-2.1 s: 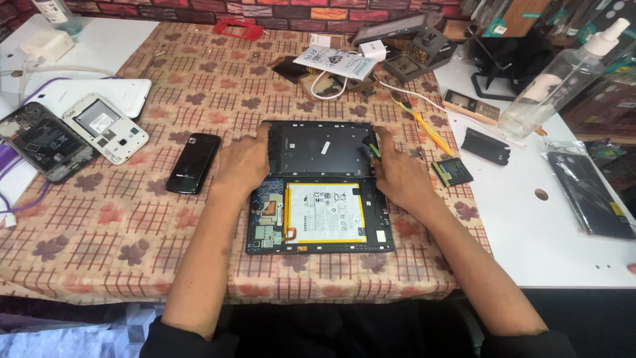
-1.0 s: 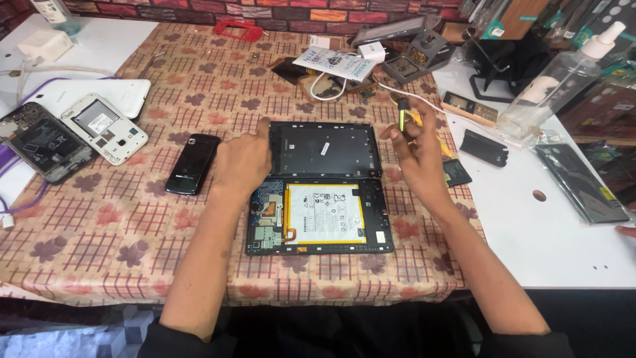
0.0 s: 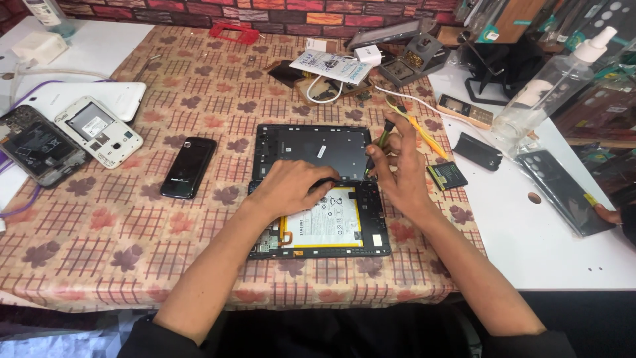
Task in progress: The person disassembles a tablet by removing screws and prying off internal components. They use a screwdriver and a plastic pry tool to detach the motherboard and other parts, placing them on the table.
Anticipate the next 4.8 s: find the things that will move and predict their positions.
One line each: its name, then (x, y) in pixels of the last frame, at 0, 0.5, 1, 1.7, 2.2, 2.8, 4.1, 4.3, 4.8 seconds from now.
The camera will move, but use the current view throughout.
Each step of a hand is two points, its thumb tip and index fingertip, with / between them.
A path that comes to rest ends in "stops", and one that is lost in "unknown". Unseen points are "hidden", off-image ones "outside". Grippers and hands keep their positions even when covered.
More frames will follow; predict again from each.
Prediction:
black and green screwdriver: (379, 147) (377, 149) (376, 148) (377, 148) (369, 150) (378, 148) (380, 145) (380, 146) (393, 140)
left hand: (330, 187)/(333, 181) (331, 186)/(333, 179) (330, 187)/(334, 180) (330, 187)/(334, 180) (329, 187)/(334, 180) (327, 186)/(332, 180) (356, 185)/(359, 179) (355, 185)/(357, 180) (357, 183)/(352, 180)
right hand: (372, 146)/(390, 112) (369, 149)/(387, 114) (366, 151)/(383, 116) (370, 155)/(386, 124) (362, 165)/(374, 126) (373, 151)/(389, 120) (377, 153)/(393, 120) (378, 155)/(394, 123) (396, 143)/(420, 108)

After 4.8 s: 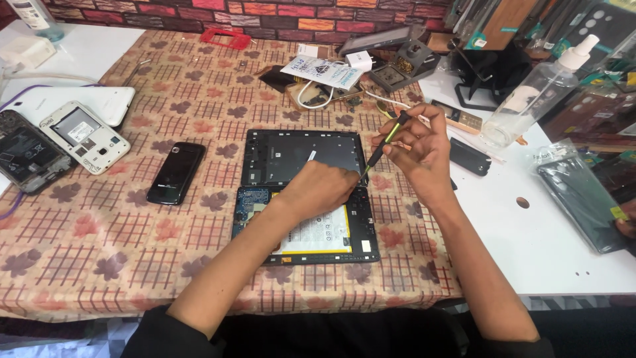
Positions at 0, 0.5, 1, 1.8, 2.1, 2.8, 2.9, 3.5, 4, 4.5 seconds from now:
black and green screwdriver: (383, 146) (382, 148) (371, 155) (379, 194) (376, 223) (383, 226) (382, 226) (381, 228) (386, 234) (387, 233)
left hand: (348, 189)/(344, 185) (350, 186)/(345, 176) (339, 172)/(334, 165) (325, 164)/(311, 157) (353, 215)/(352, 201) (360, 248)/(365, 229) (359, 248)/(362, 229) (360, 246)/(362, 230) (370, 253)/(347, 243) (365, 252)/(354, 243)
right hand: (386, 148)/(408, 115) (385, 152)/(404, 117) (373, 162)/(386, 132) (383, 196)/(388, 159) (385, 225)/(381, 195) (394, 230)/(396, 201) (393, 231)/(396, 202) (389, 240)/(392, 212) (390, 241)/(394, 223) (396, 238)/(404, 215)

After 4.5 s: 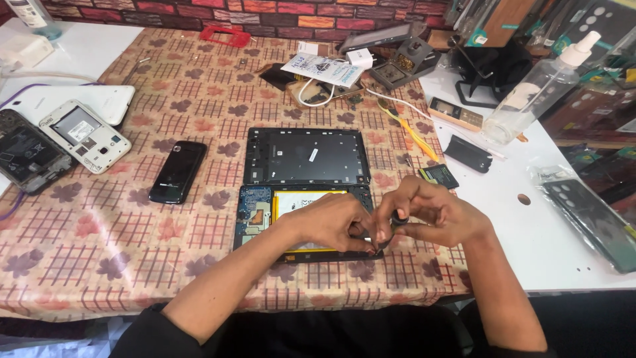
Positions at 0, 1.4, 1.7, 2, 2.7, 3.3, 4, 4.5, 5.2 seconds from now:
black and green screwdriver: (389, 233) (386, 231) (385, 229) (387, 224) (411, 170) (370, 183) (368, 182) (373, 176) (399, 165)
black plastic speaker cover strip: (363, 209) (363, 209) (363, 209) (363, 209) (363, 209) (363, 209) (365, 224) (366, 220) (406, 210)
left hand: (366, 252)/(355, 243) (364, 252)/(340, 236) (368, 257)/(359, 249) (371, 257)/(348, 241) (337, 160)/(333, 153) (327, 186)/(327, 171) (329, 230)/(322, 202) (329, 231)/(322, 203) (342, 218)/(353, 200)
right hand: (397, 238)/(405, 214) (397, 236)/(398, 212) (395, 238)/(397, 209) (397, 225)/(402, 200) (406, 153)/(413, 124) (362, 191)/(358, 185) (360, 187)/(356, 185) (363, 178)/(366, 180) (388, 167)/(383, 166)

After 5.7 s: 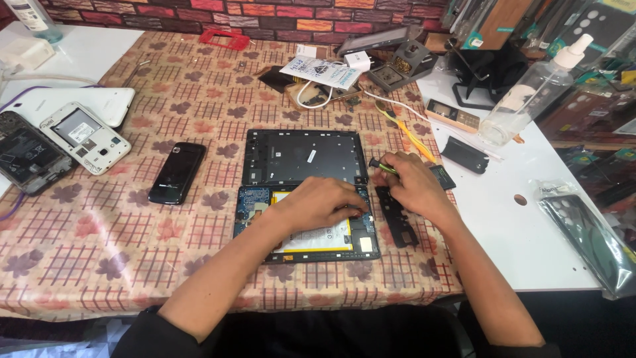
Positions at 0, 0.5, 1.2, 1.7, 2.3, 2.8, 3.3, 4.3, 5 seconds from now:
black and green screwdriver: (390, 171) (392, 169) (408, 178) stops
yellow-orange toothbrush: (409, 134) (409, 134) (409, 134) (411, 136) (413, 146) (422, 192) (410, 197) (406, 199) (404, 199)
left hand: (357, 215)/(365, 211) (363, 213)/(362, 208) (364, 214)/(358, 207) (359, 216)/(357, 209) (356, 211)/(358, 206) (361, 210)/(356, 205) (359, 210)/(356, 206) (355, 222)/(347, 212) (348, 220)/(356, 195)
right hand: (388, 177)/(384, 170) (392, 179)/(390, 159) (420, 154)/(420, 138) (419, 154)/(418, 140) (442, 149)/(431, 145) (438, 188)/(429, 181) (427, 195)/(419, 188) (424, 198)/(416, 189) (422, 196)/(414, 187)

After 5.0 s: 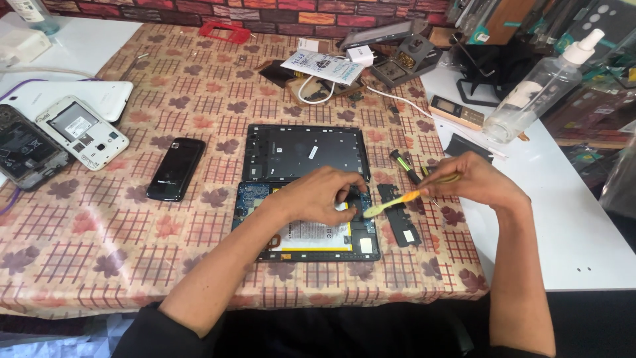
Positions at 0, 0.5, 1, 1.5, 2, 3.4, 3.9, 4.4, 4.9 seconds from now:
yellow-orange toothbrush: (409, 196) (410, 181) (412, 183) (412, 198) (412, 204) (415, 205) (410, 194) (409, 192) (417, 175)
left hand: (351, 217)/(359, 191) (354, 216)/(363, 177) (356, 217)/(363, 180) (354, 220)/(360, 185) (354, 218)/(361, 191) (357, 219)/(362, 193) (356, 218)/(362, 191) (356, 219)/(364, 184) (359, 219)/(361, 193)
right hand: (426, 192)/(419, 184) (428, 182)/(423, 174) (430, 182)/(425, 174) (427, 195)/(420, 188) (429, 201)/(420, 195) (431, 202)/(421, 195) (430, 194)/(423, 184) (430, 190)/(421, 182) (436, 176)/(431, 168)

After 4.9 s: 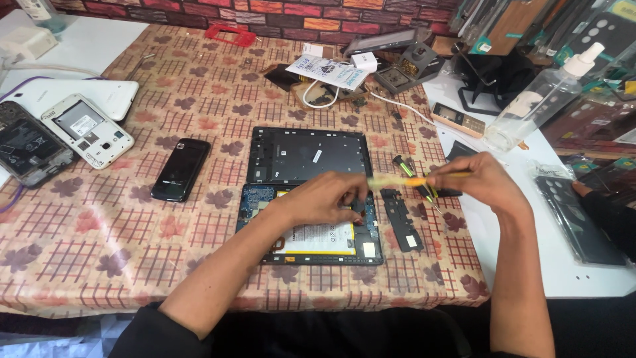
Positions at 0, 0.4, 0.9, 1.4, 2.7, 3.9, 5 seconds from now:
black and green screwdriver: (414, 180) (414, 180) (414, 180) (414, 180) (414, 180) (409, 175) (411, 152)
yellow-orange toothbrush: (416, 181) (419, 170) (417, 171) (412, 158) (406, 149) (385, 168) (385, 168)
left hand: (359, 223)/(361, 198) (358, 223)/(364, 218) (350, 227)/(361, 220) (356, 226)/(353, 221) (349, 219)/(352, 220) (341, 201)/(350, 195) (305, 175)/(316, 174)
right hand: (435, 182)/(430, 175) (437, 173)/(437, 167) (436, 175)/(435, 167) (428, 164)/(430, 156) (419, 155)/(425, 151) (405, 180)/(410, 168) (406, 156)/(424, 114)

